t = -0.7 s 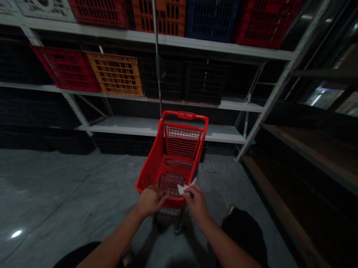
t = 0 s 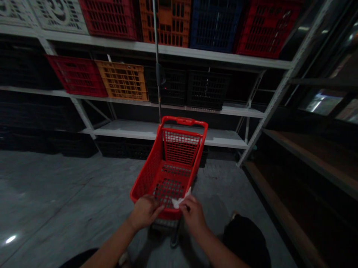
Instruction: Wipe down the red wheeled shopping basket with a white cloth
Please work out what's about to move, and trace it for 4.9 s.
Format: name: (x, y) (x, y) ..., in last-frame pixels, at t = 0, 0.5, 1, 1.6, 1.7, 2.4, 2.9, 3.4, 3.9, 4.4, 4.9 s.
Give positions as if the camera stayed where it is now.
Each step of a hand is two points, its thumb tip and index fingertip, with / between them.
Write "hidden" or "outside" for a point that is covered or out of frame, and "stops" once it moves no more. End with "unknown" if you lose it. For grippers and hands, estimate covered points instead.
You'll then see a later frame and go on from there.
red wheeled shopping basket: (170, 168) (171, 175) (168, 172) (169, 172) (170, 173) (171, 171) (171, 172) (172, 172) (174, 174) (172, 175) (168, 174)
white cloth: (180, 200) (201, 153) (193, 161) (191, 166) (194, 167) (195, 172) (186, 183) (191, 174) (202, 162) (192, 173) (181, 174)
left hand: (163, 207)/(157, 211) (156, 215)/(151, 219) (175, 200)/(170, 206) (177, 202)/(172, 208) (178, 202)/(173, 208) (173, 203)/(169, 209) (173, 202)/(168, 208) (172, 203)/(166, 210) (164, 203)/(159, 207) (154, 201)/(151, 206) (170, 181)/(167, 179)
right hand: (184, 204)/(179, 207) (205, 153)/(202, 153) (197, 163)/(195, 163) (197, 165)/(195, 165) (193, 170)/(193, 167) (196, 171)/(199, 172) (186, 184)/(185, 180) (192, 176)/(188, 174) (203, 166)/(198, 163) (195, 176)/(188, 170) (184, 179)/(177, 172)

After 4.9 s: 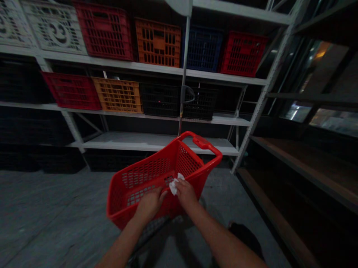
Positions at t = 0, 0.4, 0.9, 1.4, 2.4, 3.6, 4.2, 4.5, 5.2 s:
white cloth: (176, 184) (216, 164) (220, 170) (218, 173) (193, 176) (222, 169) (218, 180) (218, 174) (205, 161)
left hand: (165, 192)/(161, 190) (162, 190)/(157, 191) (164, 191)/(159, 192) (163, 191)/(158, 194) (192, 180)/(187, 179) (182, 182)/(175, 182) (189, 182)/(180, 181) (183, 184)/(176, 183) (167, 184)/(164, 183)
right hand: (179, 189)/(171, 182) (220, 165)/(214, 160) (220, 174)/(218, 171) (218, 177)/(216, 174) (196, 175)/(195, 177) (222, 171)/(219, 167) (217, 183)/(216, 178) (221, 179)/(217, 174) (210, 166)/(204, 162)

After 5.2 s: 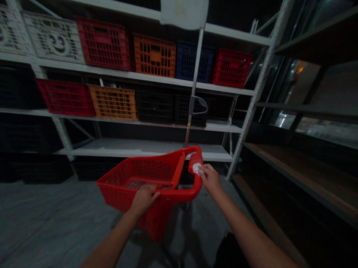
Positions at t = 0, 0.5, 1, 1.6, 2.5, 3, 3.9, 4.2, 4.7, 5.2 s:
red wheeled shopping basket: (153, 188) (150, 187) (151, 185) (156, 181) (164, 177) (165, 176) (165, 176) (166, 175) (160, 176) (159, 178)
white cloth: (197, 168) (190, 161) (181, 169) (190, 158) (187, 179) (186, 177) (194, 160) (189, 161) (165, 168) (171, 164)
left hand: (159, 192)/(157, 192) (192, 192)/(184, 191) (185, 193)/(177, 192) (176, 192)/(169, 190) (174, 191)/(168, 188) (171, 193)/(165, 186) (169, 184)/(161, 181) (167, 184)/(159, 181) (165, 185)/(158, 182) (161, 185)/(154, 182)
right hand: (202, 173)/(196, 169) (194, 163)/(188, 163) (187, 165)/(181, 168) (196, 160)/(189, 158) (186, 188)/(181, 182) (186, 182)/(183, 178) (196, 168)/(191, 162) (193, 161)/(192, 163) (165, 165)/(167, 170) (177, 165)/(176, 166)

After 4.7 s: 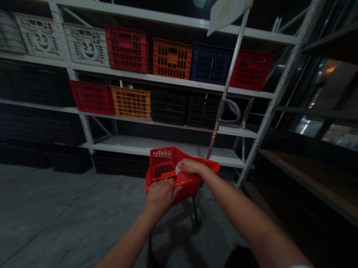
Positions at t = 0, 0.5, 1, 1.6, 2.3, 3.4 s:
white cloth: (178, 169) (184, 166) (192, 168) (195, 169) (200, 176) (209, 178)
left hand: (179, 187)/(172, 183) (175, 187)/(168, 183) (172, 186)/(166, 181) (166, 185)/(161, 177) (164, 186)/(158, 176) (149, 176)/(149, 169)
right hand: (178, 166)/(180, 171) (190, 167)/(189, 168) (198, 179)/(193, 171) (198, 181)/(193, 173) (202, 178)/(200, 181) (210, 183)/(208, 175)

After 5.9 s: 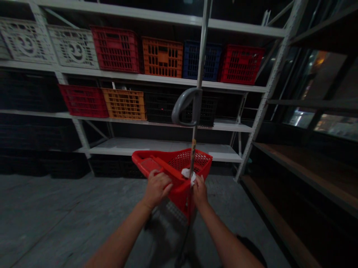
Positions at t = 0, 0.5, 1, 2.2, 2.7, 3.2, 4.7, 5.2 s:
red wheeled shopping basket: (178, 176) (183, 181) (183, 186) (180, 190) (181, 190) (183, 189) (183, 187) (183, 186)
white cloth: (189, 175) (172, 167) (175, 168) (158, 159) (152, 175) hidden (194, 190) (200, 191)
left hand: (172, 184)/(172, 185) (158, 176)/(161, 173) (145, 174)/(150, 172) (147, 187)/(140, 193) (145, 190)/(139, 195) (149, 191)/(141, 196) (146, 179)/(139, 183) (146, 178)/(138, 182)
right hand: (195, 181)/(190, 174) (177, 169)/(175, 165) (177, 168)/(175, 169) (161, 159)/(158, 160) (155, 174)/(153, 174) unknown

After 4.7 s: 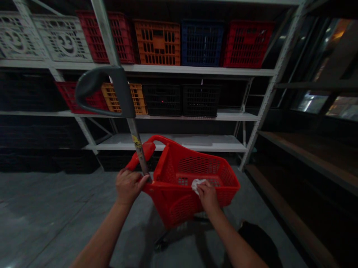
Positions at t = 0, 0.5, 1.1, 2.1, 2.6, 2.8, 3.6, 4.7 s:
red wheeled shopping basket: (186, 182) (186, 182) (186, 181) (186, 180) (186, 180) (185, 179) (186, 178) (180, 190)
white cloth: (197, 185) (204, 185) (179, 182) (209, 183) (168, 180) (188, 183) (218, 189) (188, 247)
left hand: (148, 176)/(141, 181) (147, 176)/(140, 179) (149, 175)/(141, 179) (148, 174)/(141, 178) (149, 174)/(142, 179) (147, 173)/(141, 177) (151, 176)/(141, 167) (184, 248)/(189, 226)
right hand: (197, 188)/(192, 188) (208, 187)/(203, 188) (181, 185)/(177, 187) (213, 185)/(209, 185) (173, 182)/(168, 184) (193, 184)/(188, 185) (223, 188)/(222, 186) (184, 168)/(186, 170)

